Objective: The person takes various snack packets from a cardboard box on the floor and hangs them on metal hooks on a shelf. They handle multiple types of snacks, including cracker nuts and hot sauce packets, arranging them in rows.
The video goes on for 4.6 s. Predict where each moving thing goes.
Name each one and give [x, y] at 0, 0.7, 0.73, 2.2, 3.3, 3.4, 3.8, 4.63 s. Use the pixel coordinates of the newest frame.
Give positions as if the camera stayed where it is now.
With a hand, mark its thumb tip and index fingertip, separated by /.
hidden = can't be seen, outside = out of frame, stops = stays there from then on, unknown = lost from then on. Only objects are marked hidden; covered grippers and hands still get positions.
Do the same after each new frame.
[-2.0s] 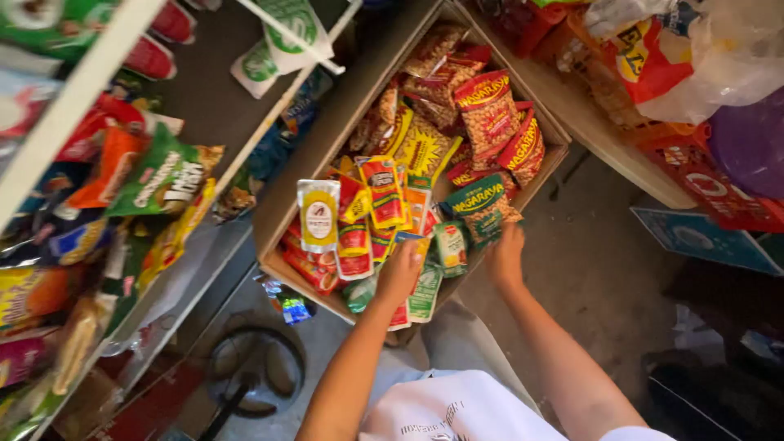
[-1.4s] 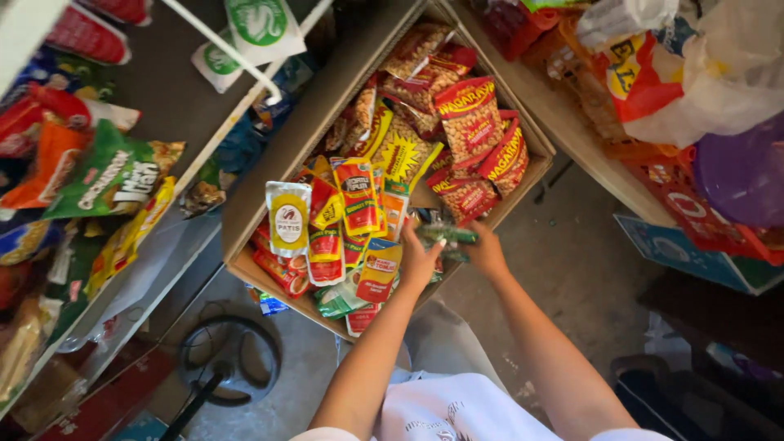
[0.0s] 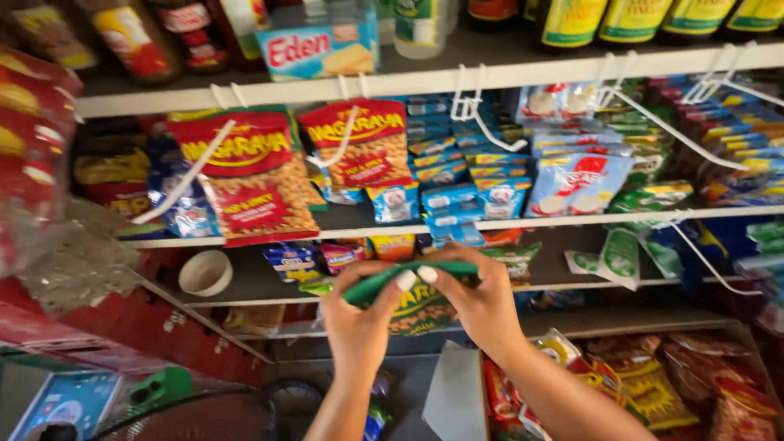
green Nagaraya garlic cracker nut packet: [414, 294] [305, 203] [305, 204] [309, 206] [346, 177] [353, 165] [352, 143] hidden
left hand: [407, 282]/[396, 271] [300, 148]/[289, 151] [299, 148]/[289, 151] [301, 147]/[293, 151] [340, 140]/[329, 142] [342, 125]/[331, 128] [348, 122]/[322, 117] outside
right hand: [428, 273]/[426, 268] [328, 146]/[326, 137] [329, 145]/[328, 137] [328, 141]/[335, 134] [363, 131]/[377, 130] [374, 123]/[387, 119] [387, 132]/[397, 127] outside

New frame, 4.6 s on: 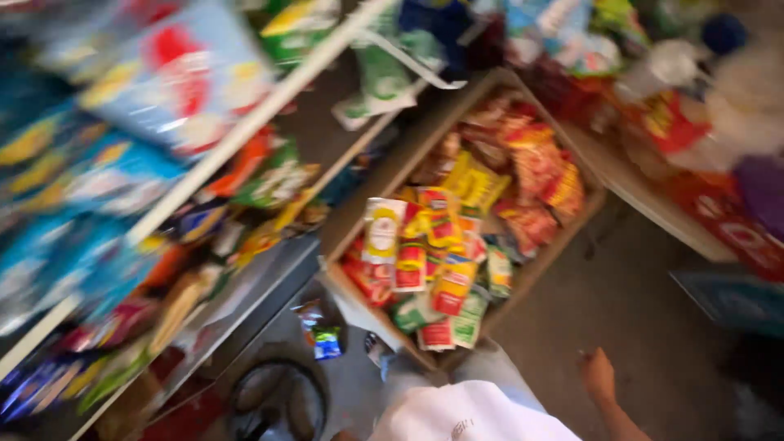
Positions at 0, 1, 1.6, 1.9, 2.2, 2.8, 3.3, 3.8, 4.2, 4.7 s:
red Nagaraya hot & spicy cracker nut packet: [535, 159] [494, 172] [459, 275] [364, 292] [204, 359] hidden outside outside outside outside
left hand: [358, 414]/[356, 407] [492, 189]/[476, 177] [461, 285]/[456, 266] [362, 292]/[349, 280] [198, 351]/[181, 346] unknown
right hand: [577, 349]/[582, 344] [503, 185]/[511, 161] [473, 248]/[472, 242] [374, 275]/[375, 272] [214, 338]/[228, 331] outside outside outside outside [365, 262]/[371, 278]

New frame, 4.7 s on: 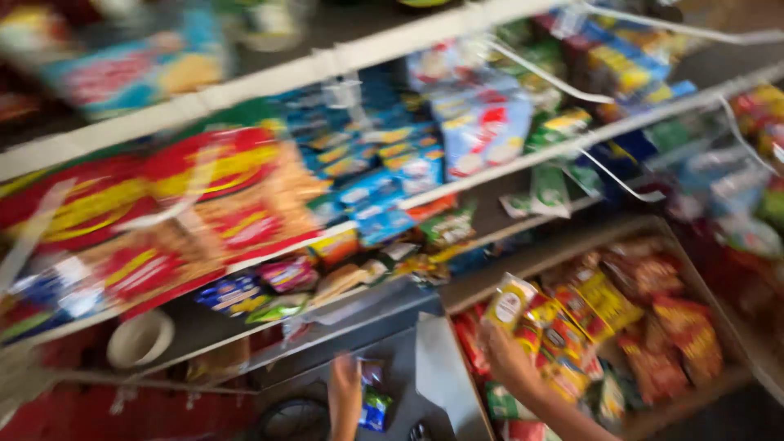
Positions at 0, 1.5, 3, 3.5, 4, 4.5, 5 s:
red Nagaraya hot & spicy cracker nut packet: hidden [646, 329] [302, 380] [134, 345] [133, 323] [196, 283] [205, 198]
left hand: [358, 358]/[346, 351] [621, 336]/[614, 334] [299, 346]/[289, 335] [86, 255]/[73, 247] [72, 238]/[72, 231] [146, 215]/[137, 203] [191, 170]/[115, 160]
right hand: [490, 331]/[488, 348] [634, 368]/[643, 334] [317, 339]/[310, 330] [120, 240]/[127, 225] [106, 227]/[118, 218] [170, 205]/[171, 191] [235, 156]/[243, 113]

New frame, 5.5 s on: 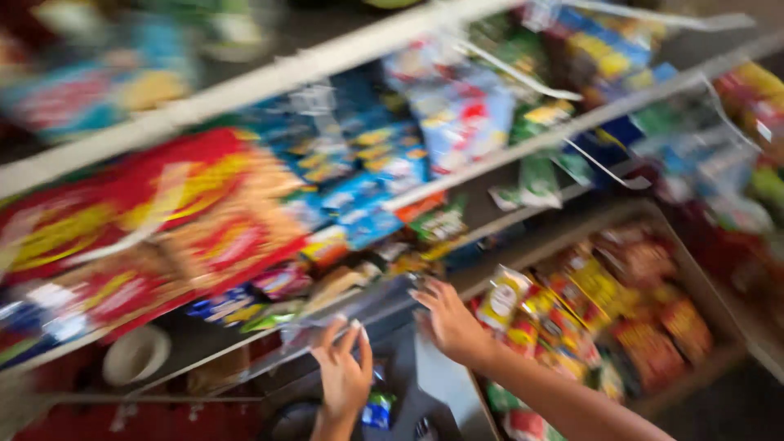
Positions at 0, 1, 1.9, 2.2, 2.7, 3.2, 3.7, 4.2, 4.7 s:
red Nagaraya hot & spicy cracker nut packet: hidden [606, 358] [601, 374] [562, 366] [426, 327] [221, 346] [163, 313] [195, 273] [190, 226]
left hand: [363, 337]/[355, 323] [600, 360]/[582, 334] [606, 356]/[601, 352] [565, 349]/[553, 342] [419, 327]/[407, 316] [139, 319]/[117, 309] [36, 264]/[35, 262] [120, 220]/[109, 213] [135, 188]/[107, 188]
right hand: [423, 320]/[416, 291] [633, 370]/[645, 346] [628, 358]/[624, 345] [569, 348]/[567, 346] [425, 308]/[421, 305] [178, 284]/[194, 276] [74, 245]/[87, 231] [153, 205]/[158, 178] [200, 199]/[184, 155]

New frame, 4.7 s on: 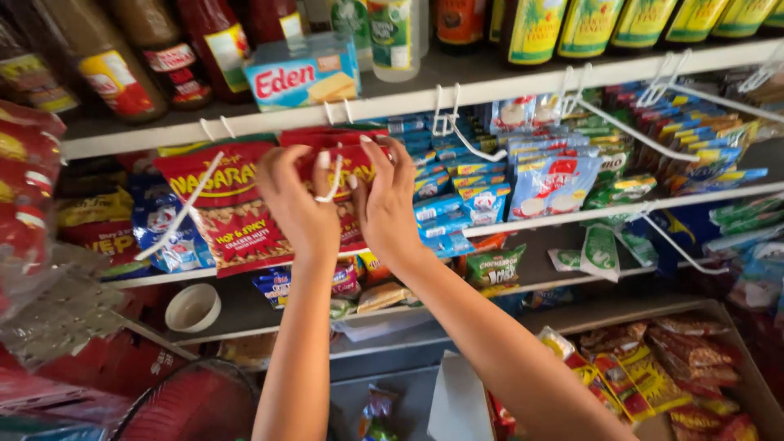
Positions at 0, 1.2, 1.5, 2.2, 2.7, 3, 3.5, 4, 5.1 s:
red Nagaraya hot & spicy cracker nut packet: [343, 196] hidden hidden hidden [328, 213] [328, 213] [328, 213] [328, 213] hidden
red Nagaraya hot & spicy cracker nut packet: outside outside outside outside [535, 428] [474, 373] [354, 306] [316, 240] [317, 221]
left hand: [324, 157]/[309, 151] outside outside/[661, 435] outside [524, 419]/[524, 411] [464, 372]/[464, 368] [323, 272]/[322, 261] [277, 188]/[275, 184] [279, 255]/[268, 254]
right hand: [357, 178]/[369, 140] outside outside outside [538, 420]/[538, 416] [482, 376]/[478, 369] [370, 260]/[362, 251] [305, 185]/[309, 173] [419, 238]/[430, 210]

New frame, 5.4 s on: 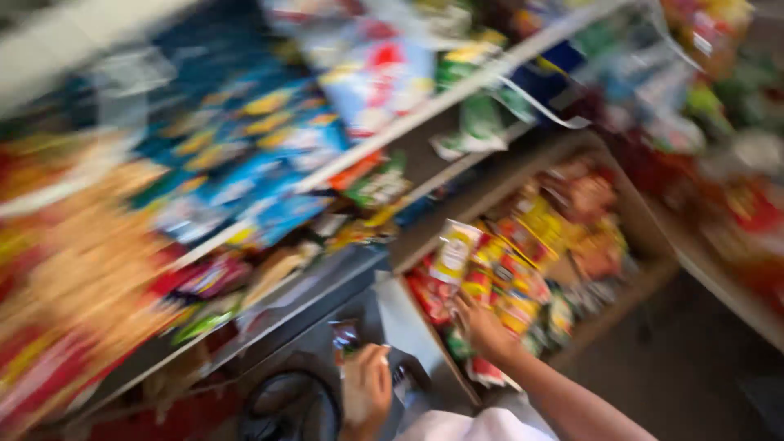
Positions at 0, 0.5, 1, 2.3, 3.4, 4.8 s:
red Nagaraya hot & spicy cracker nut packet: [597, 251] [597, 251] [564, 261] [479, 293] outside [29, 338]
left hand: [383, 360]/[381, 346] [527, 345]/[538, 333] [544, 281]/[531, 267] [464, 284]/[446, 278] outside outside
right hand: [455, 314]/[449, 299] [579, 333]/[580, 326] [567, 276]/[593, 254] [480, 267]/[478, 267] outside [116, 276]/[98, 215]

